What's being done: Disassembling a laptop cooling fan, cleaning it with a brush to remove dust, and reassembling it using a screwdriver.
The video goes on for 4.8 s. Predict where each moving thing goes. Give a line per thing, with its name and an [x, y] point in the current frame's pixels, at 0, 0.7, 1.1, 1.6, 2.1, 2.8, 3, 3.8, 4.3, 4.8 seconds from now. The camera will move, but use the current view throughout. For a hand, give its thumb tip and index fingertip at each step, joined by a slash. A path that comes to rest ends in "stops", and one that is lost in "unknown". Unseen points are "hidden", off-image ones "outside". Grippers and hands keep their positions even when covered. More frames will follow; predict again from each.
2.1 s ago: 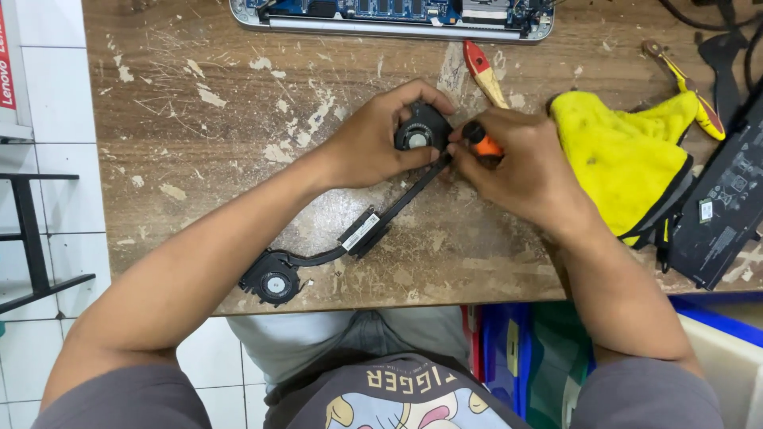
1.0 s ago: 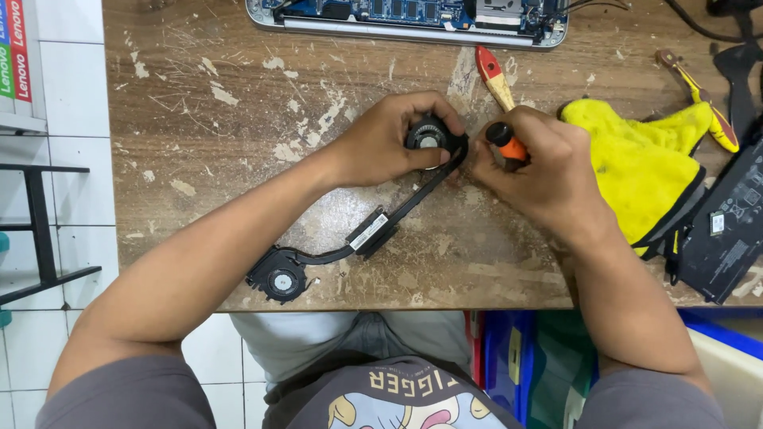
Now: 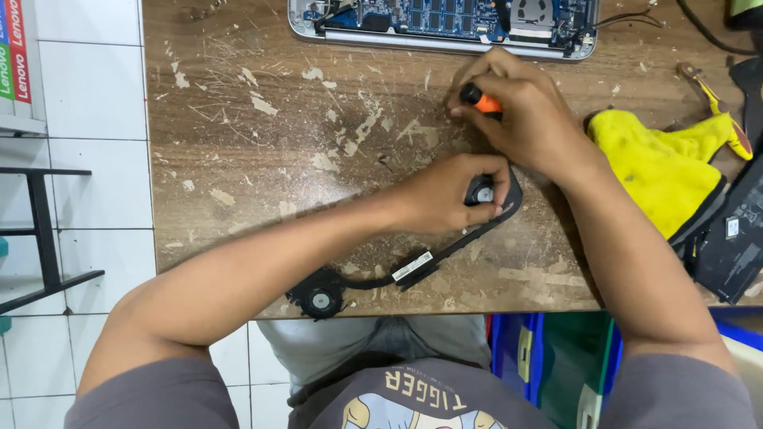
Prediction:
orange and black screwdriver: [485, 104] [608, 60] [598, 64] [594, 90] [627, 68] stops
wooden brush with red tip: [563, 112] [563, 112] [563, 112] [563, 112] [586, 113] [595, 122] [583, 122] [606, 135] [687, 79] [692, 103]
small silver cooling fan: [484, 193] [485, 180] [484, 169] [480, 160] [483, 162] [482, 168] [485, 172] [481, 149] stops
black heat pipe and fan assembly: [414, 268] [417, 259] [420, 251] [422, 247] [425, 247] [424, 249] [425, 251] [448, 250] stops
left hand: [498, 210]/[497, 207] [497, 197]/[495, 178] [495, 188]/[509, 139] [500, 182]/[507, 120] [495, 177]/[514, 128] [490, 167]/[504, 125] [483, 149]/[503, 126] [473, 141]/[487, 120] [487, 161]/[487, 120] [491, 160]/[496, 111]
right hand: [451, 113]/[451, 105] [580, 59]/[575, 21] [558, 71]/[576, 34] [586, 95]/[571, 78] [550, 147]/[569, 133] [510, 144]/[524, 130] [505, 152]/[500, 122] [547, 170]/[544, 151] [593, 80]/[584, 99] [544, 111]/[560, 99]

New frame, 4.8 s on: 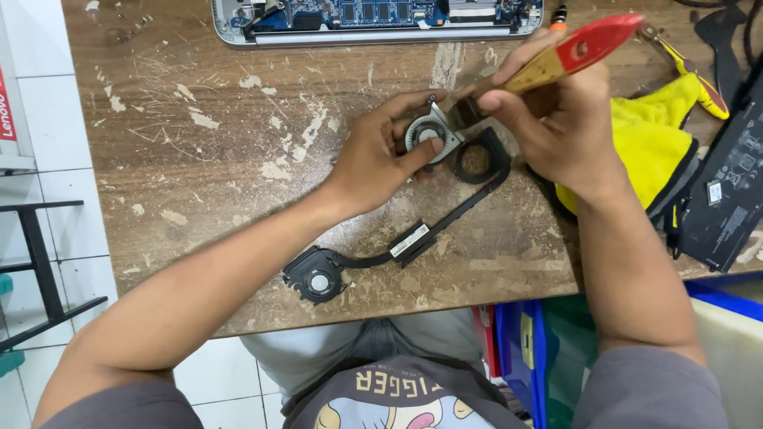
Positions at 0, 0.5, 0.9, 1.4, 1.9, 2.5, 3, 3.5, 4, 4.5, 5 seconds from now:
wooden brush with red tip: [536, 72] [514, 101] [504, 111] [501, 120] [502, 120] [530, 119] [530, 107] [527, 108] [504, 140] [521, 103] [477, 163]
small silver cooling fan: [430, 138] [427, 143] [424, 140] [426, 141] [424, 135] [428, 126] [436, 133] [438, 141] [442, 158] [437, 136] [430, 153]
left hand: [441, 150]/[441, 98] [443, 153]/[437, 130] [443, 150]/[441, 127] [445, 174]/[435, 124] [447, 168]/[431, 116] [443, 164]/[436, 99] [443, 168]/[449, 107] [443, 179]/[454, 115] [449, 194]/[459, 134] [447, 174]/[448, 110] [447, 194]/[460, 160]
right hand: [479, 94]/[494, 79] [459, 109]/[483, 100] [447, 124]/[478, 103] [451, 143]/[477, 125] [445, 149]/[480, 124] [475, 151]/[480, 131] [466, 133]/[482, 120] [469, 126]/[482, 123] [460, 140]/[459, 159] [463, 117]/[483, 117] [442, 175]/[441, 180]

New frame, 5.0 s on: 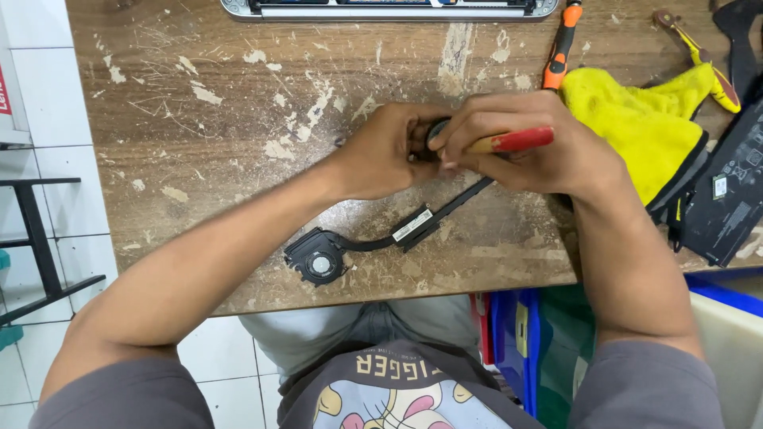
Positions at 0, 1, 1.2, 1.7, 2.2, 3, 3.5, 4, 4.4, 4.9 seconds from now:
wooden brush with red tip: [486, 144] [498, 103] [499, 109] [502, 136] [515, 127] [496, 109] [503, 94] [507, 95] [506, 89] [536, 59]
small silver cooling fan: [438, 135] [436, 113] [434, 113] [442, 111] [445, 112] [438, 103] stops
left hand: [453, 177]/[468, 143] [446, 154]/[446, 88] [446, 154]/[444, 84] [424, 113]/[458, 80] [426, 106]/[459, 80] [421, 101]/[454, 76] [445, 141]/[454, 78] [442, 145]/[452, 78] [440, 145]/[453, 77] [439, 141]/[450, 71]
right hand: [450, 156]/[449, 161] [433, 111]/[471, 97] [435, 136]/[464, 114] [477, 134]/[463, 150] [467, 142]/[471, 141] [434, 127]/[457, 117] [437, 94]/[484, 86] [434, 98]/[482, 98] [441, 84]/[492, 89] [472, 52]/[520, 88]

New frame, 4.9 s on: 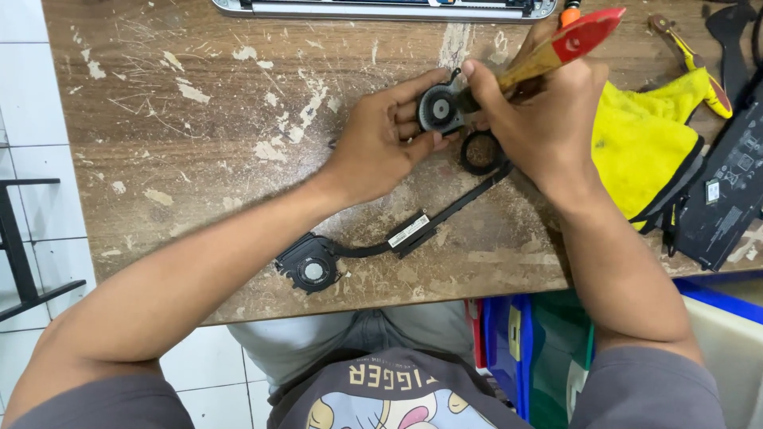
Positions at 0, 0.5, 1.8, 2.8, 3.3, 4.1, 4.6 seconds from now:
wooden brush with red tip: [536, 63] [534, 76] [517, 143] [534, 79] [535, 89] [516, 126] [525, 84]
left hand: [437, 145]/[448, 74] [439, 145]/[451, 83] [444, 159]/[458, 90] [443, 141]/[446, 74] [437, 136]/[438, 65] [447, 152]/[455, 87] [440, 135]/[443, 69]
right hand: [471, 56]/[520, 93] [459, 75]/[496, 83] [453, 158]/[461, 146] [458, 89]/[493, 95] [455, 80]/[504, 107] [439, 144]/[462, 134] [457, 92]/[497, 93]

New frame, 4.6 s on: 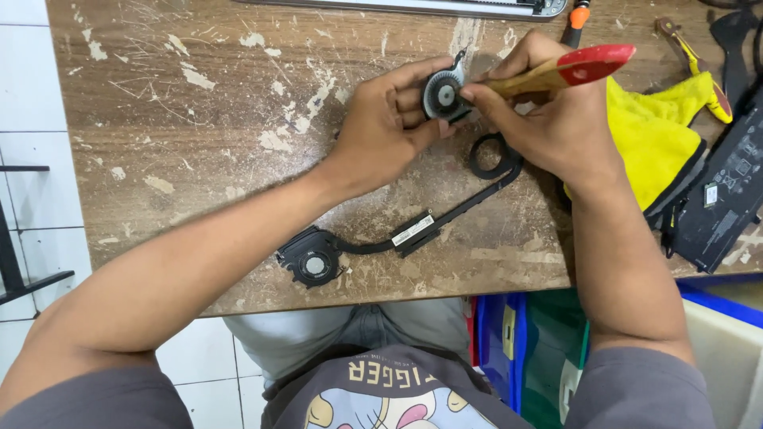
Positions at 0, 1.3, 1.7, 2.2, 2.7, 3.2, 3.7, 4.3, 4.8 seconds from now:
wooden brush with red tip: [536, 80] [524, 101] [513, 103] [524, 98] [541, 58] [521, 88] [544, 55] [516, 101] [507, 113]
small silver cooling fan: [446, 94] [438, 101] [440, 90] [439, 104] [448, 99] [436, 105] [442, 89] [441, 79] [440, 87]
left hand: [448, 130]/[453, 63] [431, 143]/[448, 62] [436, 130]/[444, 56] [436, 146]/[454, 69] [437, 147]/[447, 69] [440, 144]/[451, 68] [437, 132]/[442, 63] [437, 137]/[442, 57] [433, 145]/[448, 66]
right hand: [467, 87]/[508, 88] [448, 74]/[488, 97] [440, 111]/[478, 113] [450, 71]/[485, 100] [457, 33]/[503, 59] [425, 78]/[479, 82] [456, 35]/[490, 64] [422, 88]/[453, 99] [416, 106]/[454, 112]

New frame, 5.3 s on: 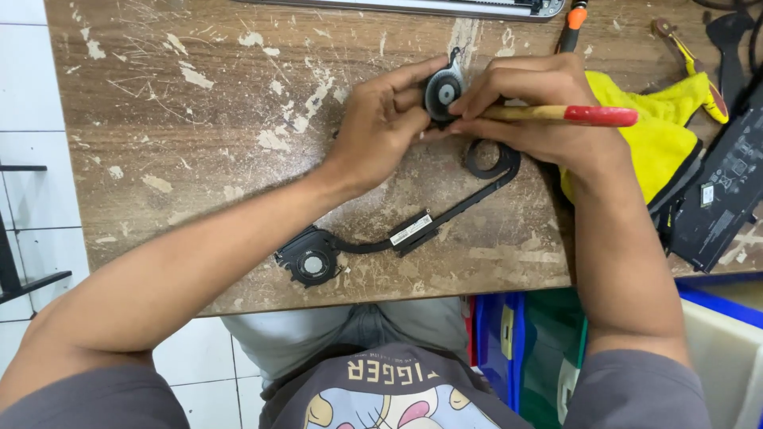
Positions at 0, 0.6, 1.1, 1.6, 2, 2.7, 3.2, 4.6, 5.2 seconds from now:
wooden brush with red tip: [539, 113] [531, 104] [549, 82] [536, 88] [525, 109] [632, 64] [618, 62] [608, 63] [592, 65]
small silver cooling fan: [446, 94] [449, 105] [450, 101] [441, 83] [444, 98] [360, 71] [366, 64] [334, 74] [334, 74]
black heat pipe and fan assembly: [412, 232] [412, 232] [412, 232] [412, 232] [412, 232] [412, 232] [412, 232] [417, 219] [412, 173]
left hand: [431, 115]/[447, 59] [443, 125]/[454, 75] [443, 126]/[451, 72] [444, 109]/[438, 54] [432, 94]/[447, 61] [372, 64]/[382, 76] [353, 50]/[352, 47] [444, 221]/[437, 190] [431, 180]/[434, 167]
right hand: [449, 128]/[471, 121] [433, 82]/[481, 85] [446, 74]/[503, 77] [431, 100]/[486, 105] [425, 85]/[475, 92] [547, 24]/[564, 58] [531, 30]/[549, 63] [520, 33]/[544, 64] [498, 58]/[512, 62]

